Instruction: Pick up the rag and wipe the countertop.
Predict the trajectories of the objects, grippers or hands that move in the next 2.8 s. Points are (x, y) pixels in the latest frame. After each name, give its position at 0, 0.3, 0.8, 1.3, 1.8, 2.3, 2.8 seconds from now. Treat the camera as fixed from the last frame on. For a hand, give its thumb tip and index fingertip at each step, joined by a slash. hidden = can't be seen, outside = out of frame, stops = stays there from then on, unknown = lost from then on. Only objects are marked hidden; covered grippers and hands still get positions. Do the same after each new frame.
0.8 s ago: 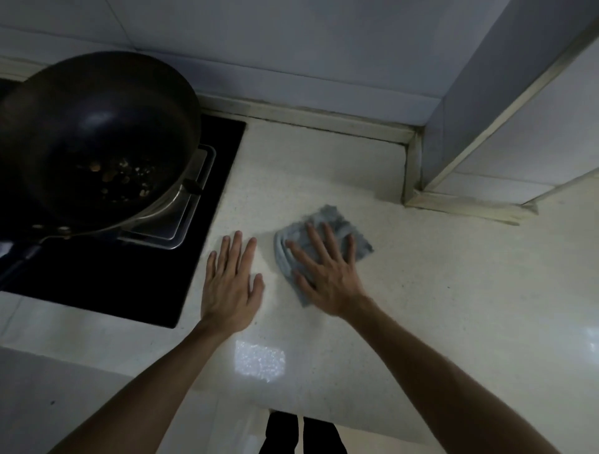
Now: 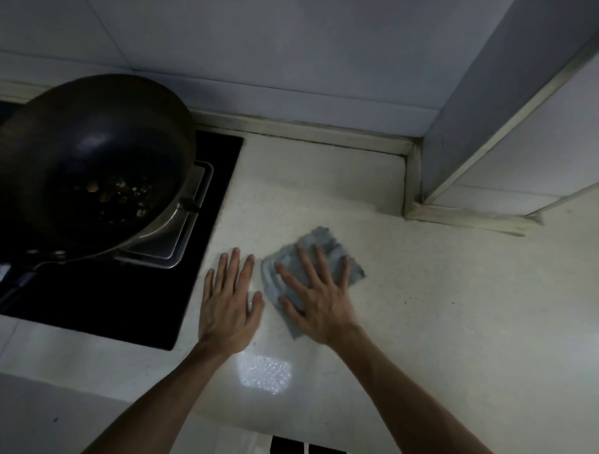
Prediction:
blue-gray rag: (311, 278) (380, 312) (323, 254) (391, 292) (354, 268) (391, 296) (387, 283)
right hand: (279, 300)/(281, 262) (350, 330)/(354, 289) (285, 269)/(297, 230) (352, 296)/(375, 263) (313, 271)/(339, 238) (350, 299)/(373, 266) (346, 280)/(371, 248)

